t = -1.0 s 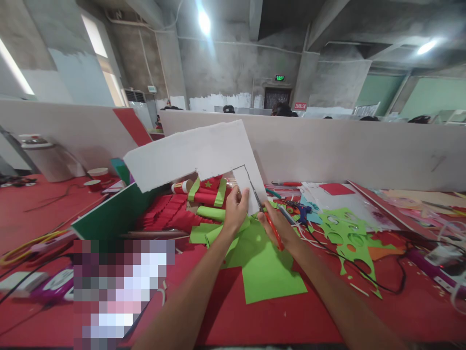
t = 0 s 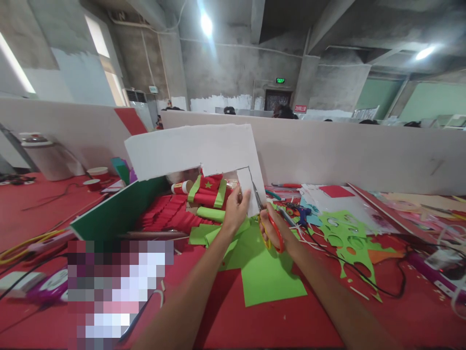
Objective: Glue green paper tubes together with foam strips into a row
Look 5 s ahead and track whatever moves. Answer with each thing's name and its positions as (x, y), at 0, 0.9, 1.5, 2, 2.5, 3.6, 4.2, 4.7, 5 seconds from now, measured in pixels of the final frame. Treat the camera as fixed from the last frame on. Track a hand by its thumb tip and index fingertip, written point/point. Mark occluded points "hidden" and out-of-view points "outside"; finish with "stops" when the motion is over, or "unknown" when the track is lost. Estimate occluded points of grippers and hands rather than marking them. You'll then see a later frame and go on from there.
large white foam sheet: (206, 149) (210, 153) (210, 153) (216, 154) (216, 154) (211, 161) (216, 164) stops
left hand: (252, 192)/(250, 197) (252, 191)/(250, 197) (253, 192)/(253, 194) (256, 194)/(257, 193) (256, 193)/(257, 191) (248, 190)/(252, 193) (254, 193)/(257, 198) (247, 189)/(251, 194) (252, 191)/(255, 198)

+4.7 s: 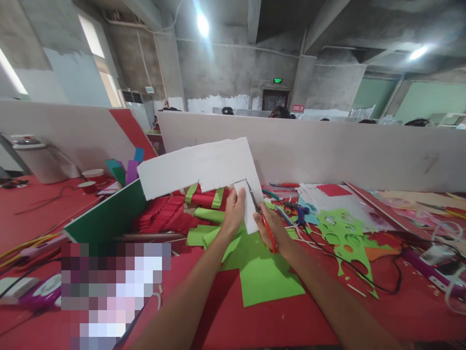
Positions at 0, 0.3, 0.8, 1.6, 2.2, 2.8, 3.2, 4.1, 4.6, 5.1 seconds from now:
large white foam sheet: (208, 166) (210, 166) (210, 168) (215, 166) (219, 168) (195, 176) (190, 175) (188, 170) (187, 170) (193, 168)
left hand: (244, 189)/(248, 194) (249, 191)/(252, 198) (250, 191)/(253, 198) (254, 193)/(257, 200) (255, 193)/(257, 201) (230, 185)/(236, 190) (233, 186)/(237, 193) (237, 186)/(238, 194) stops
right hand: (254, 213)/(255, 215) (255, 212)/(257, 214) (256, 211)/(255, 214) (258, 209)/(259, 213) (258, 209)/(259, 213) (266, 215)/(259, 221) (263, 217)/(261, 224) (254, 223)/(258, 224) (252, 221)/(255, 224) (252, 218)/(255, 223)

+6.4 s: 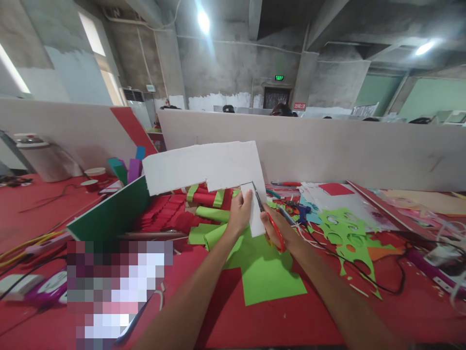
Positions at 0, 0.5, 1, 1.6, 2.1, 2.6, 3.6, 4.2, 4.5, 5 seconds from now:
large white foam sheet: (211, 167) (213, 167) (213, 167) (216, 167) (217, 180) (187, 192) (275, 233) (256, 212) (261, 214) (264, 220)
red and yellow scissors: hidden (266, 212) (267, 210) (267, 208) (285, 206) (296, 207) (337, 192) (303, 196) (285, 204) hidden
left hand: (252, 191)/(253, 201) (253, 191)/(254, 200) (255, 192)/(256, 202) (257, 191)/(256, 202) (239, 187)/(249, 206) (216, 184)/(236, 196) (229, 180)/(249, 182) (239, 189)/(234, 184) (245, 191)/(239, 185) (249, 193)/(244, 187)

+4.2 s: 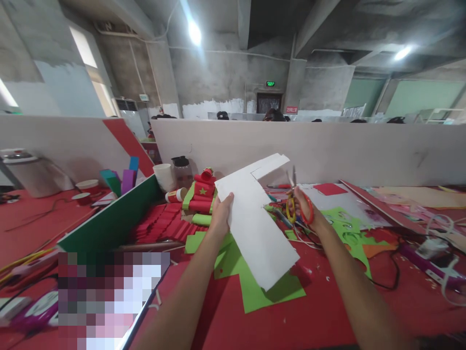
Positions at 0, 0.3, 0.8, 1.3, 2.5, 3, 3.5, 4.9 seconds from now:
large white foam sheet: (253, 216) (257, 218) (260, 223) (260, 227) (264, 232) stops
red and yellow scissors: (297, 197) (279, 207) hidden hidden (283, 207) stops
left hand: (235, 195)/(230, 190) (240, 196)/(235, 190) (245, 198)/(240, 192) (246, 199)/(242, 193) (248, 201)/(244, 195) stops
right hand: (296, 189)/(291, 196) (274, 206)/(281, 215) unknown

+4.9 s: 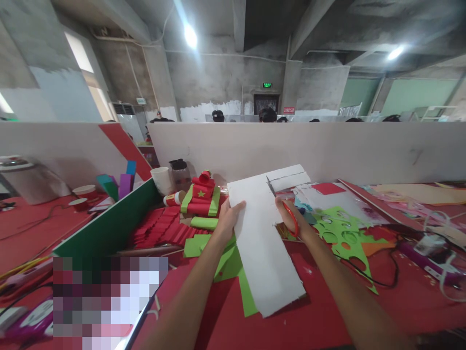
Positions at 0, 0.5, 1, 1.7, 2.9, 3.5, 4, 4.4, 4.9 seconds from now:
large white foam sheet: (263, 231) (261, 230) (244, 223) (243, 231) (256, 240) (254, 223) (252, 211) (296, 200) (270, 187)
red and yellow scissors: (280, 204) (280, 204) (298, 211) (288, 249) (292, 250) stops
small white foam strip: hidden hidden hidden hidden (285, 196) (294, 191) (288, 198) (307, 193) (291, 195)
left hand: (248, 203)/(244, 197) (245, 201)/(241, 195) (228, 196)/(232, 193) (233, 198)/(237, 194) (245, 203)/(244, 198) unknown
right hand: (276, 197)/(282, 212) (276, 198)/(282, 212) (289, 218)/(296, 222) (291, 255)/(277, 245) (285, 192)/(284, 191) (281, 195)/(280, 209) (270, 214)/(267, 212) (304, 201)/(299, 201) (281, 194)/(275, 192)

